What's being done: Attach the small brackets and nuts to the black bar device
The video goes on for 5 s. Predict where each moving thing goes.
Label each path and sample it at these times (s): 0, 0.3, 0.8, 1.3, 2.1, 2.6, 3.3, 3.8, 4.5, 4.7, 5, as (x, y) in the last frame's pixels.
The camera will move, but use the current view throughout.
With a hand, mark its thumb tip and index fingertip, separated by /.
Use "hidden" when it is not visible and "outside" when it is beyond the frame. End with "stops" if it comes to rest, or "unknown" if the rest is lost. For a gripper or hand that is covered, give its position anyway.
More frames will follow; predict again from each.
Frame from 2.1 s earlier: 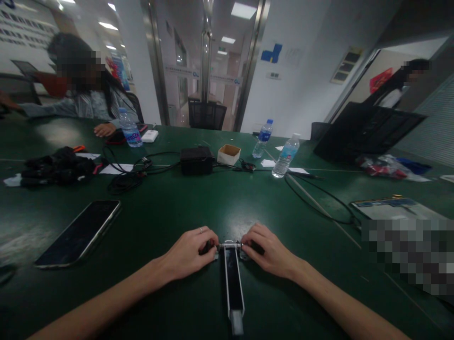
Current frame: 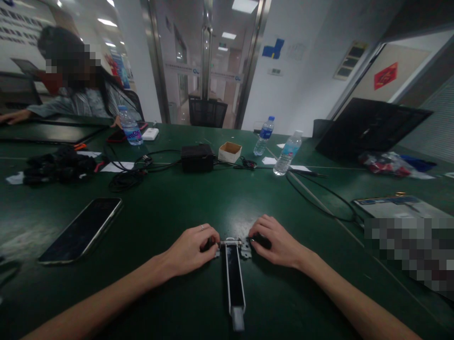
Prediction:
small silver nut: (253, 238) (253, 238) (253, 238) (243, 243) (241, 243) (241, 242) hidden hidden hidden hidden hidden
right hand: (255, 242)/(252, 239) (265, 234)/(259, 223) (270, 230)/(267, 229) (250, 242)/(247, 244) (248, 244)/(243, 243) (248, 246)/(243, 246) (249, 238)/(245, 236) stops

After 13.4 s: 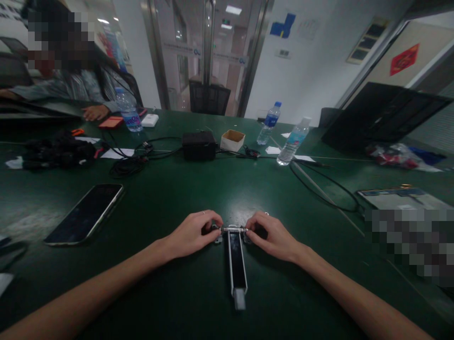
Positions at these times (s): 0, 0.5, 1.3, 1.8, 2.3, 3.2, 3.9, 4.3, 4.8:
right hand: (249, 232)/(248, 232) (248, 232)/(248, 233) (248, 231)/(247, 232) (248, 228)/(246, 232) (248, 231)/(246, 230) (248, 231)/(246, 231) (248, 232)/(246, 231) (238, 247)/(232, 229) (228, 253)/(223, 236)

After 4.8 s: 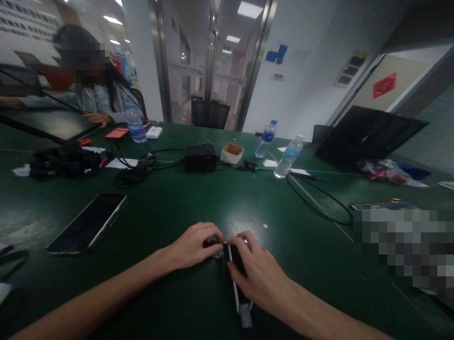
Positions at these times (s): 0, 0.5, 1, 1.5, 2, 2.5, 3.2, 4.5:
black bar device with silver frame: (238, 279) (239, 277) (238, 277) (239, 277) (239, 278) (236, 276) (263, 197) (279, 192)
small metal bracket: (218, 251) (217, 251) (218, 251) (218, 252) (217, 252) (216, 250) (250, 190) (266, 184)
small silver nut: (265, 225) (261, 226) (258, 227) (252, 231) (276, 208) stops
left hand: (221, 246)/(222, 244) (221, 248)/(223, 244) (220, 248)/(222, 243) (220, 247)/(222, 242) (218, 243)/(222, 240) (217, 233)/(219, 235) stops
right hand: (229, 264)/(224, 247) (261, 224)/(260, 218) (261, 227)/(259, 228) (254, 231)/(252, 234) (279, 208)/(275, 208) (226, 276)/(233, 256) (261, 194)/(258, 184) (272, 187)/(268, 181)

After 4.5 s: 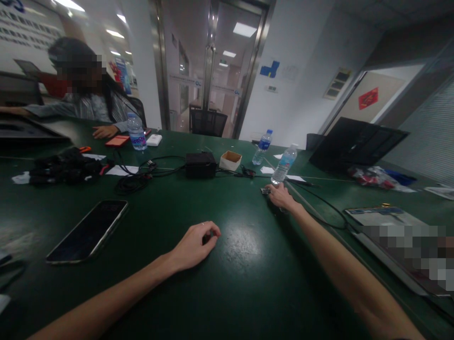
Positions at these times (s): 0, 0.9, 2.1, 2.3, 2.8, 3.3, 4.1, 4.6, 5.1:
right hand: (270, 193)/(266, 187) (271, 193)/(271, 181) (272, 193)/(282, 189) (272, 193)/(283, 188) (275, 198)/(279, 200) (273, 199)/(278, 200) (273, 200)/(278, 198) (275, 195)/(278, 196) (282, 191)/(277, 197)

